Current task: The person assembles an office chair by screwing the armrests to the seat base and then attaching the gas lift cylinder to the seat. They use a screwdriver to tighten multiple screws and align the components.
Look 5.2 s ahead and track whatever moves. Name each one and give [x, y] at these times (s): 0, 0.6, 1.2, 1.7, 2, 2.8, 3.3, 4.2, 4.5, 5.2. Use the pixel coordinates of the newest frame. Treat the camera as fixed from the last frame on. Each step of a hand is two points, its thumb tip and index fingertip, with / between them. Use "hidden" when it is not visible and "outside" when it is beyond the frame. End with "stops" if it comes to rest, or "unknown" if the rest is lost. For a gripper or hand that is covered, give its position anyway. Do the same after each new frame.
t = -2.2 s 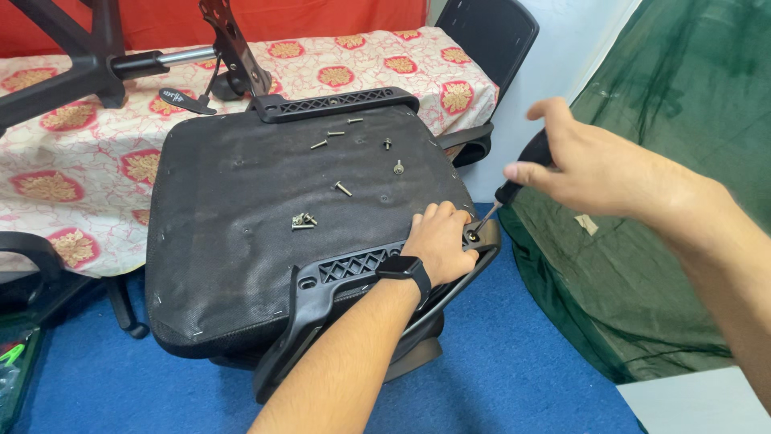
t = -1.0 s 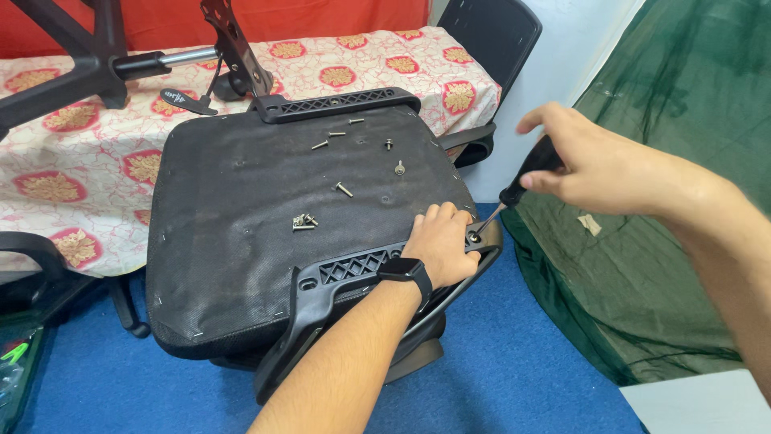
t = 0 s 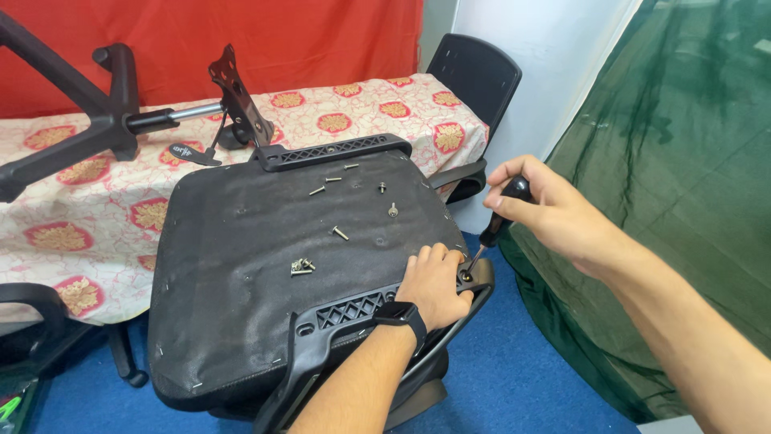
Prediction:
left hand: [469, 294]/[461, 261] [474, 295]/[459, 262] [480, 287]/[462, 266] [476, 282]/[470, 278] [474, 284]/[466, 281] stops
right hand: [496, 202]/[492, 186] [509, 195]/[492, 180] [522, 184]/[498, 179] [529, 189]/[501, 174] [516, 197]/[506, 183] [516, 183]/[499, 174] [490, 186]/[484, 179] [497, 187]/[491, 181] [510, 189]/[496, 175] [505, 178]/[496, 177]

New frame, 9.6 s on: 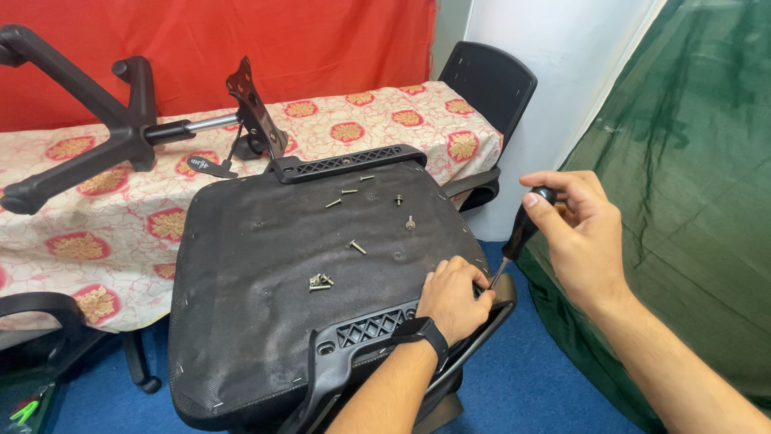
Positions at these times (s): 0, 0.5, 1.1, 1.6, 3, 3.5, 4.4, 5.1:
right hand: [529, 199]/[525, 183] [538, 200]/[531, 178] [537, 197]/[532, 179] [544, 200]/[531, 179] [529, 206]/[528, 190] [535, 213]/[527, 191] [526, 206]/[530, 187] [528, 210]/[530, 182]

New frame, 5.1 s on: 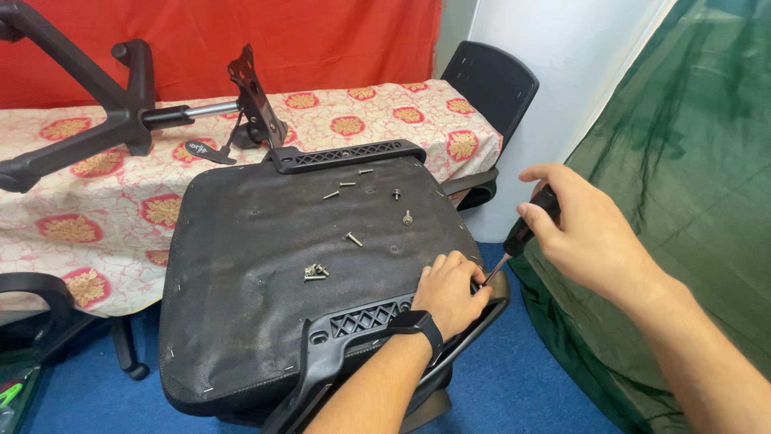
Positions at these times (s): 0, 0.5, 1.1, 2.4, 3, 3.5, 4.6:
black-handled screwdriver: [517, 240] [510, 244] [508, 243] [506, 248] [502, 246] stops
left hand: [489, 292]/[480, 284] [492, 289]/[479, 279] [489, 294]/[478, 280] [491, 290]/[477, 277] [484, 290]/[475, 278] [493, 290]/[480, 277] [493, 290]/[483, 267]
right hand: [527, 210]/[531, 183] [509, 243]/[496, 218] [509, 219]/[538, 203] [520, 251]/[508, 238] [511, 246]/[490, 221] [510, 246]/[496, 229] [506, 242]/[482, 213]

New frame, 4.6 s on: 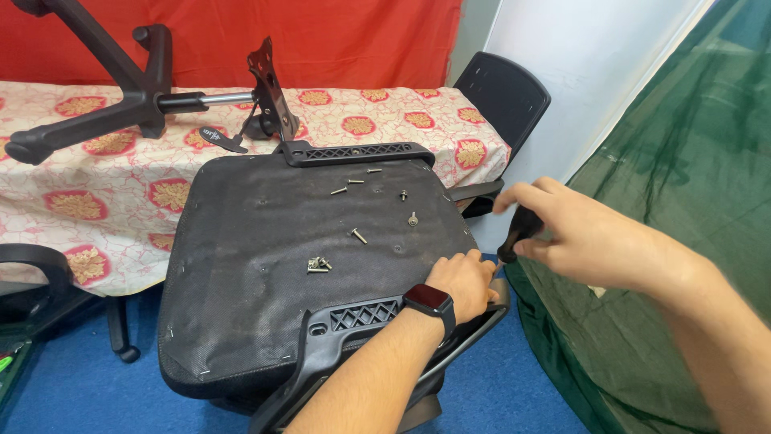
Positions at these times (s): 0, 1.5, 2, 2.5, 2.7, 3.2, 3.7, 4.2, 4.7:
black-handled screwdriver: [511, 247] [525, 212] [519, 215] [538, 224] [543, 221] [541, 227] [519, 237] [466, 231] [422, 236]
left hand: [496, 294]/[488, 271] [439, 246]/[433, 233] [410, 264]/[416, 251] [472, 292]/[464, 279] [473, 310]/[465, 281] [444, 323]/[440, 288] [437, 326]/[428, 291] [378, 351]/[363, 295] [351, 342]/[350, 303]
right hand: [517, 245]/[494, 215] [557, 192]/[561, 187] [540, 196]/[556, 183] [551, 176]/[576, 174] [557, 178]/[587, 179] [549, 197]/[579, 178] [532, 209]/[560, 191] [475, 203]/[501, 187] [429, 212]/[454, 189]

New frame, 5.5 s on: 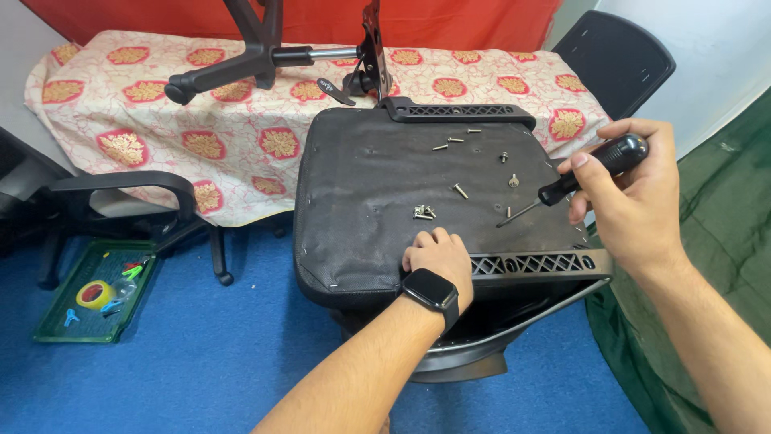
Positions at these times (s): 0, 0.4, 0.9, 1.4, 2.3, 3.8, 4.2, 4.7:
black-handled screwdriver: [566, 186] [579, 195] [584, 206] [593, 206] [481, 263] [493, 251] [503, 253] [542, 267]
black plastic lattice armrest: [482, 265] [486, 268] [485, 270] [482, 266] [485, 265] [492, 252] [501, 253] [503, 256]
left hand: [456, 286]/[439, 246] [457, 284]/[438, 248] [449, 284]/[438, 254] [461, 291]/[431, 253] [385, 297]/[416, 249] [342, 241]/[320, 255] [339, 239]/[328, 266] [338, 246]/[314, 250]
right hand: [581, 158]/[609, 136] [590, 169]/[618, 147] [598, 179]/[623, 153] [608, 182]/[635, 160] [459, 288]/[457, 248] [475, 280]/[478, 241] [484, 278]/[478, 242] [485, 257]/[494, 233]

